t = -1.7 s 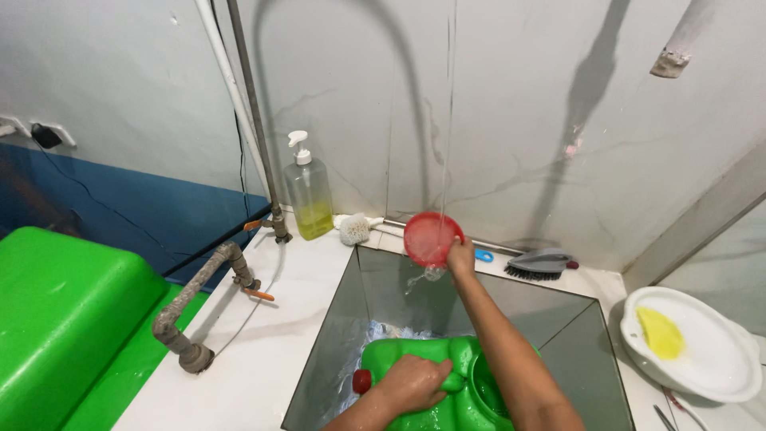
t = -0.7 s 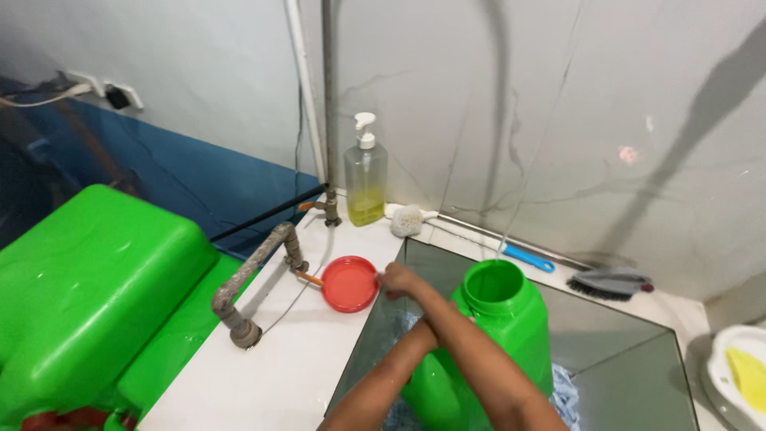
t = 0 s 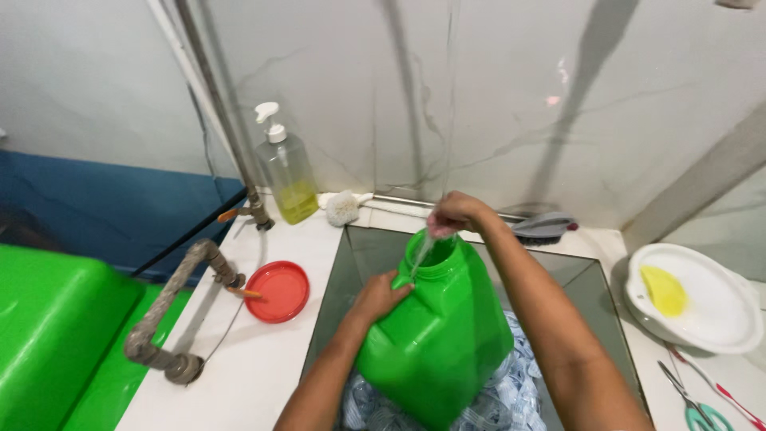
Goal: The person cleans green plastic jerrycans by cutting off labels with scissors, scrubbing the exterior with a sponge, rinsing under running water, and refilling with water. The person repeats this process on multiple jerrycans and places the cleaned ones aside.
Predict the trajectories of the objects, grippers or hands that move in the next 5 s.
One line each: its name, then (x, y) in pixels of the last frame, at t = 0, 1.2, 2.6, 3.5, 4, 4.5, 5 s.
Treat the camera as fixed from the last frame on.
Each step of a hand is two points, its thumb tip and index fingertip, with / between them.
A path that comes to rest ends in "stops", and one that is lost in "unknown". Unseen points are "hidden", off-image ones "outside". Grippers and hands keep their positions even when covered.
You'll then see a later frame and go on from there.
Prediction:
green jerrycan with small red cap: (436, 335) (374, 316) (352, 307) (366, 335) (376, 320) (367, 324) (316, 317)
teal-handled scissors: (694, 405) (686, 394) (580, 355) (527, 313) (658, 377) (715, 419) (715, 419)
red and white toothbrush: (720, 389) (720, 389) (720, 389) (720, 389) (720, 389) (700, 376) (518, 341)
left hand: (419, 283)/(405, 268) (275, 297)/(278, 275) (244, 270)/(236, 260) (249, 301)/(240, 292) (311, 303)/(301, 291) (269, 292)/(262, 275) (205, 264)/(196, 244)
right hand: (432, 211)/(426, 219) (651, 389)/(662, 388) (543, 352)/(551, 339) (496, 295)/(498, 280) (626, 367)/(648, 346) (710, 389)/(701, 379) (511, 342)/(502, 327)

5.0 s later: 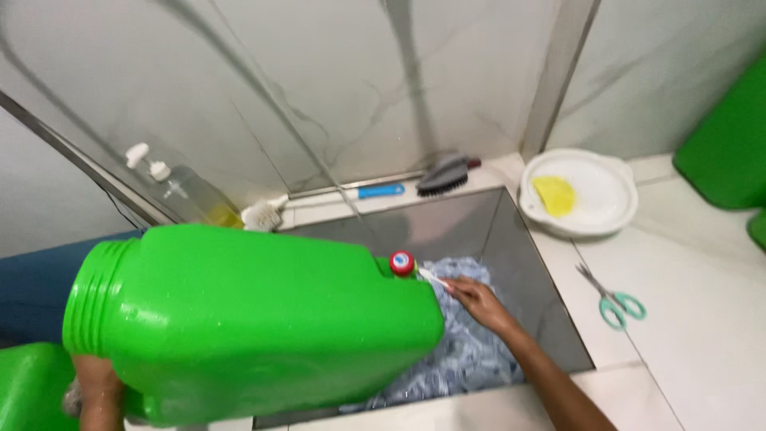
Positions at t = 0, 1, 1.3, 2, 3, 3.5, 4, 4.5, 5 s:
green jerrycan with small red cap: (257, 323) (284, 315) (357, 311) (381, 286) (326, 262) (251, 261) (227, 250) (360, 207) (451, 195)
red and white toothbrush: (440, 283) (521, 255) (662, 309) hidden hidden hidden hidden hidden hidden
left hand: (124, 311)/(110, 297) (157, 332)/(154, 330) (310, 304)/(297, 300) (360, 255)/(346, 243) (263, 320)/(291, 312) (136, 392)/(160, 367) (134, 395)/(164, 373) (130, 316)/(138, 286) (177, 292)/(186, 291)
right hand: (444, 285)/(436, 275) (542, 272)/(538, 268) (591, 276)/(594, 273) (338, 188)/(335, 199) (312, 185)/(283, 153) (274, 106)/(285, 88) (243, 97)/(262, 86) (410, 162)/(405, 148) (426, 232)/(418, 224)

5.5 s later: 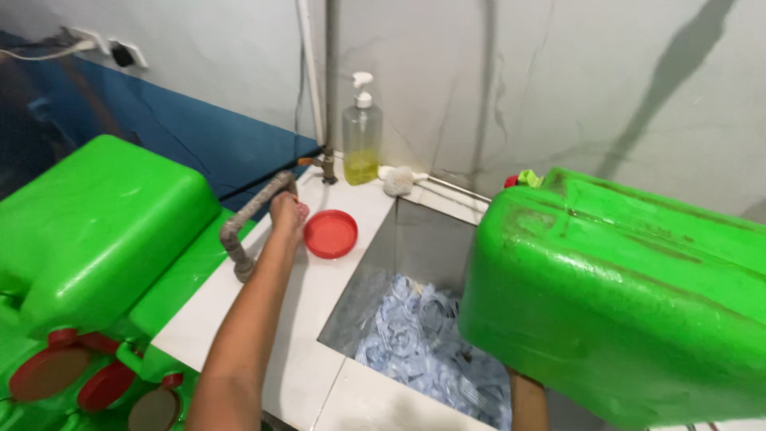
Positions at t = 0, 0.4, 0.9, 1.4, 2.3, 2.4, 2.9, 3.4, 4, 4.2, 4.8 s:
green jerrycan with small red cap: (616, 299) (633, 298) (635, 301) (637, 263) (542, 306) (509, 328) (525, 382) (508, 362) stops
large red screw lid: (330, 233) (330, 233) (330, 233) (330, 233) (329, 234) (329, 233) (370, 226) (469, 241) (496, 205) (491, 218) (499, 210)
orange pipe valve lever: (291, 201) (288, 200) (292, 203) (307, 225) stops
left hand: (293, 188)/(296, 186) (297, 193)/(289, 184) (301, 197)/(287, 185) (340, 194)/(327, 186) (352, 265)/(343, 239) (352, 269)/(344, 251) (377, 237)/(375, 237) (460, 203)/(476, 212) (464, 218)/(477, 209) (393, 187)/(394, 173) (335, 175)/(314, 156)
right hand: (522, 311)/(516, 298) (522, 314)/(515, 302) (519, 313)/(513, 302) (515, 290)/(508, 280) (656, 330)/(654, 321) (628, 331)/(640, 322) (583, 409)/(595, 367) (485, 187)/(475, 191) (492, 238)/(485, 229) (489, 250)/(473, 238) (488, 248)/(477, 229)

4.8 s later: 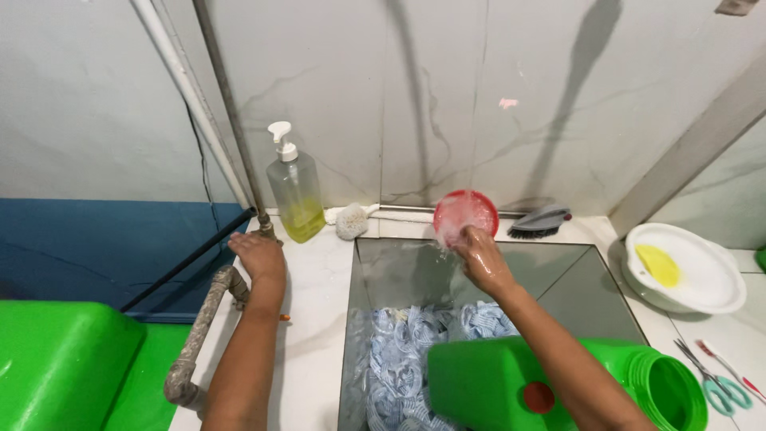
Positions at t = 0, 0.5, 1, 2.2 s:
green jerrycan with small red cap: (551, 385) (551, 385) (577, 395) outside
large red screw lid: (466, 219) (543, 279) (649, 383) (410, 347)
left hand: (277, 237)/(245, 224) (315, 259)/(291, 239) (584, 400)/(567, 378) outside
right hand: (468, 260)/(450, 245) (569, 257)/(560, 256) (667, 356)/(651, 347) (481, 372)/(473, 377)

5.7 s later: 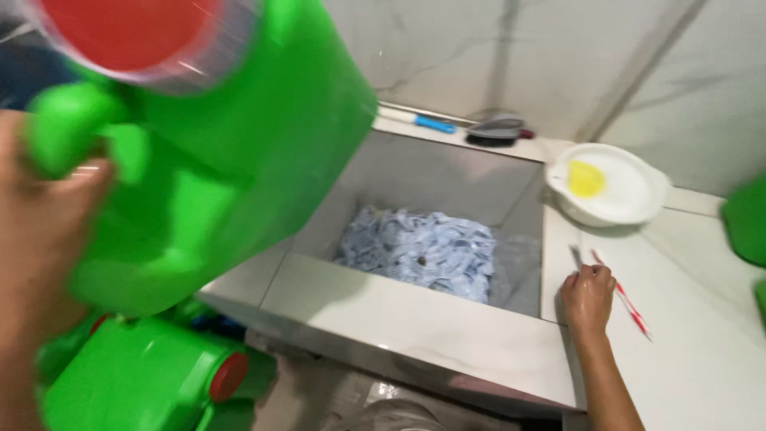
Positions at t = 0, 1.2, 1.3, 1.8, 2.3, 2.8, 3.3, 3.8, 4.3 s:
teal-handled scissors: (579, 261) (521, 280) (525, 280) (565, 263) (544, 243) (545, 194) (466, 211) (365, 88) (473, 207)
green jerrycan with small blue cap and red lid: hidden (439, 250) (437, 248) (434, 249) (430, 244) (415, 214) (404, 208) (460, 235) (441, 235)
plastic seal strip: hidden (477, 259) (478, 259) (473, 257) (469, 251) (503, 189) (427, 179) (305, 144) (476, 177)
right hand: (564, 277)/(570, 272) (546, 274)/(506, 288) (547, 276)/(508, 289) (545, 264)/(553, 268) (536, 246)/(547, 246) (537, 187)/(546, 188) (448, 206)/(453, 202) (363, 85)/(367, 84) (479, 207)/(477, 194)

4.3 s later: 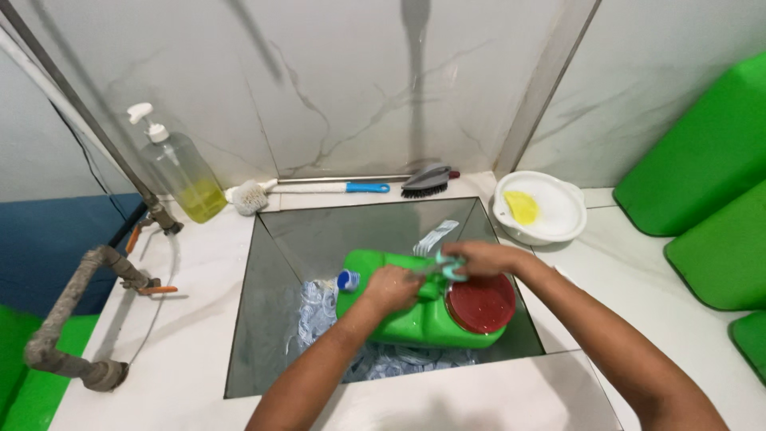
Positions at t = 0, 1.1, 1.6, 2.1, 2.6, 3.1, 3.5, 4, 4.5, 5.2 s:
teal-handled scissors: (443, 266) (443, 232) (489, 213) (438, 314) (455, 309) (457, 292) (457, 312) (449, 299) (434, 279) (452, 269)
green jerrycan with small blue cap and red lid: (419, 302) (420, 305) (372, 291) (366, 286) (381, 281) (385, 279) (383, 278) (379, 278) (385, 279) (377, 288)
left hand: (411, 294)/(414, 287) (418, 307)/(409, 294) (352, 282)/(338, 279) (360, 232)/(364, 241) (383, 237)/(386, 243) (389, 238)/(392, 242) (387, 233)/(389, 237) (386, 233)/(388, 237) (396, 240)/(399, 243) (376, 239)/(378, 241)
right hand: (450, 265)/(441, 251) (447, 235)/(453, 226) (486, 213)/(490, 211) (439, 314)/(439, 332) (460, 295)/(455, 329) (460, 286)/(455, 308) (460, 300)/(453, 333) (459, 285)/(449, 309) (441, 290)/(445, 276) (444, 272)/(444, 269)

